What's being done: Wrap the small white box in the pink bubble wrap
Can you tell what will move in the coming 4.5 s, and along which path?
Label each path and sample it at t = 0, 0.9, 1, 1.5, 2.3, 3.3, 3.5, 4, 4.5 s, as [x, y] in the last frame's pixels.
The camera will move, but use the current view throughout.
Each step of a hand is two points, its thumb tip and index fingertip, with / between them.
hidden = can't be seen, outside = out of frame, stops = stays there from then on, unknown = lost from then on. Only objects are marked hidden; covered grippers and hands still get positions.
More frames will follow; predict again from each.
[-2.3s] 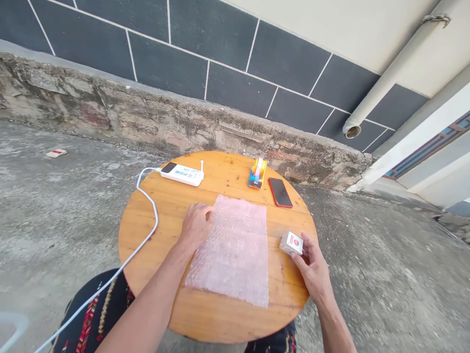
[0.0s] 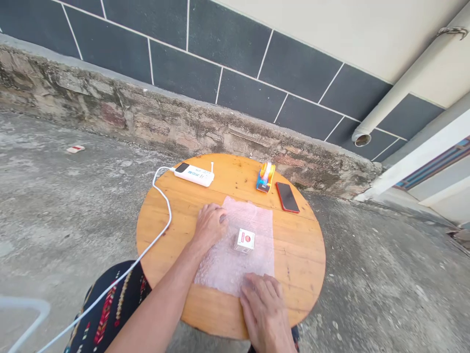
left hand: [225, 219]/[228, 216] [226, 218]/[231, 214] [228, 219]/[234, 215] [230, 227]/[235, 226] stops
right hand: [250, 298]/[240, 294] [269, 278]/[265, 273] [272, 266]/[267, 262] [277, 218]/[273, 217] [235, 284]/[226, 269] [269, 276]/[263, 263] [256, 252]/[254, 233] [250, 250]/[250, 231] [249, 250]/[248, 233]

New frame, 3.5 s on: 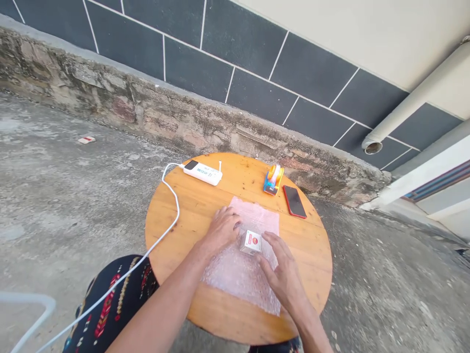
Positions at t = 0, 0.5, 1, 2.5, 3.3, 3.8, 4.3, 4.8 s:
small white box with red logo: [251, 242] [249, 243] [249, 244] [255, 247] [249, 247] [248, 251] [252, 251] [252, 251]
pink bubble wrap sheet: [246, 253] [246, 253] [246, 253] [253, 248] [247, 256] [250, 254] [254, 241] [254, 240]
left hand: [235, 228]/[242, 227] [235, 227]/[241, 227] [234, 227]/[241, 227] [248, 281]/[257, 275] [228, 283]/[235, 293] [232, 273]/[239, 281] [246, 245]/[246, 250] [248, 245]/[247, 250]
right hand: [263, 255]/[261, 236] [256, 252]/[257, 233] [256, 253]/[255, 235] [272, 292]/[264, 295] [256, 258]/[254, 235] [253, 263]/[252, 237] [272, 260]/[270, 240] [275, 257]/[271, 247]

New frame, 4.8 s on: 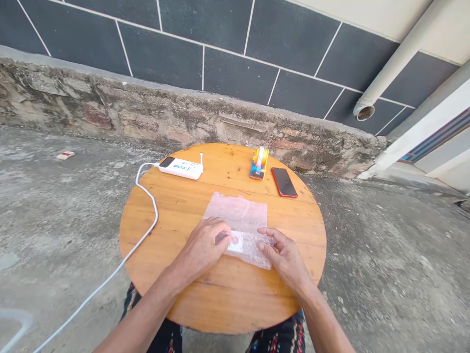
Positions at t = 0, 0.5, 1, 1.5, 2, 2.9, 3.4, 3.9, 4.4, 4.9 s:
pink bubble wrap sheet: [236, 230] [233, 252] [231, 251] [238, 231] [236, 237] [233, 232] [230, 234] [231, 233] stops
left hand: [231, 236]/[230, 242] [209, 278]/[221, 284] [209, 276]/[218, 283] [231, 236]/[234, 240] [230, 242]/[233, 248] [226, 241]/[232, 238] [185, 252]/[184, 247] [207, 248]/[206, 257] [210, 245]/[197, 229] [212, 243]/[211, 247]
right hand: [260, 245]/[258, 234] [240, 254]/[233, 230] [238, 251]/[235, 226] [256, 258]/[259, 227] [260, 245]/[259, 237] [241, 262]/[229, 248] [237, 258]/[228, 250] [236, 257]/[228, 249] [237, 255]/[229, 249] [237, 253]/[229, 249]

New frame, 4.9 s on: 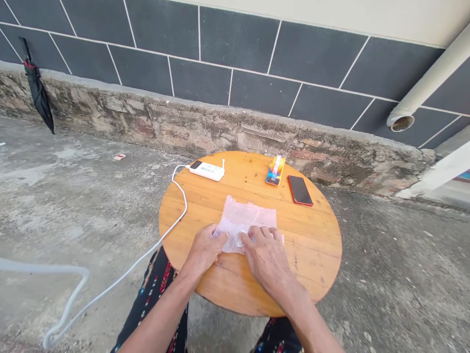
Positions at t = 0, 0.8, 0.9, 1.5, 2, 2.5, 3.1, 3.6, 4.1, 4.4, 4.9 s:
pink bubble wrap sheet: [248, 227] [251, 226] [251, 226] [251, 225] [253, 224] [254, 225] [258, 232] [258, 232] [258, 230] [256, 230] [255, 227]
left hand: [228, 234]/[227, 237] [234, 236]/[236, 234] [235, 237]/[237, 235] [236, 236]/[235, 240] [241, 243]/[243, 245] [243, 246]/[252, 252] [240, 250]/[251, 255] [243, 250]/[252, 256] [238, 248]/[251, 255] [241, 246]/[249, 256] [240, 247]/[245, 258]
right hand: [249, 244]/[242, 240] [246, 246]/[241, 241] [246, 245]/[240, 240] [245, 248]/[241, 240] [250, 243]/[245, 222] [249, 244]/[250, 215] [287, 247]/[286, 240] [277, 250]/[276, 256] [275, 242]/[274, 250] [268, 245]/[272, 248] [265, 244]/[269, 248]

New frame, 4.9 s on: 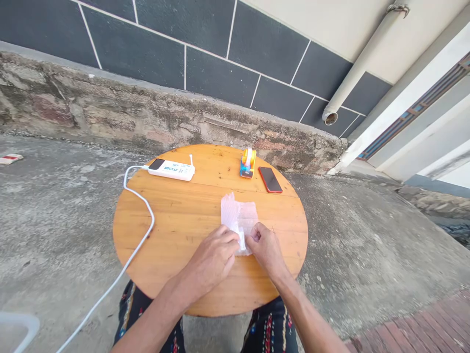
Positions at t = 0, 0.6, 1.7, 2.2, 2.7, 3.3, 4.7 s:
left hand: [229, 249]/[236, 259] [230, 247]/[240, 256] [229, 248]/[244, 249] [229, 249]/[240, 251] [233, 243]/[238, 251] stops
right hand: [251, 238]/[255, 241] [252, 229]/[251, 238] [247, 245]/[237, 230] [243, 249]/[235, 224] [253, 241]/[241, 224] [250, 223]/[243, 223] [249, 214]/[245, 216]

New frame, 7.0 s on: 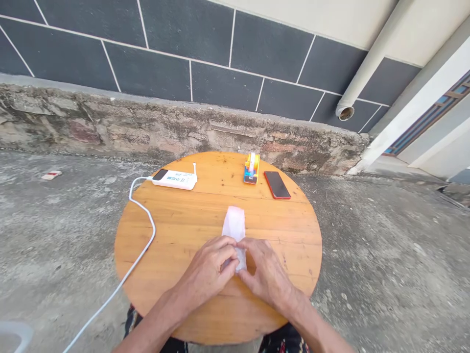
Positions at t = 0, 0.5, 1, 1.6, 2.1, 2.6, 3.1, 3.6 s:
small white box with red logo: hidden hidden [230, 266] [228, 259] [229, 254] [229, 242] [228, 238] [228, 249]
pink bubble wrap sheet: [234, 239] [231, 252] [229, 254] [228, 250] [228, 247] [228, 241] [228, 237] [228, 249]
left hand: [232, 259]/[234, 270] [231, 262]/[232, 274] [224, 282]/[239, 259] [223, 260]/[233, 255] [222, 262]/[226, 237] [224, 246]/[231, 233] [223, 230]/[229, 235] [220, 243]/[223, 231]
right hand: [243, 268]/[236, 250] [237, 275]/[233, 258] [234, 265]/[230, 258] [233, 275]/[226, 252] [235, 265]/[232, 257] [229, 252]/[228, 245] [229, 240]/[231, 227] [228, 250]/[232, 245]

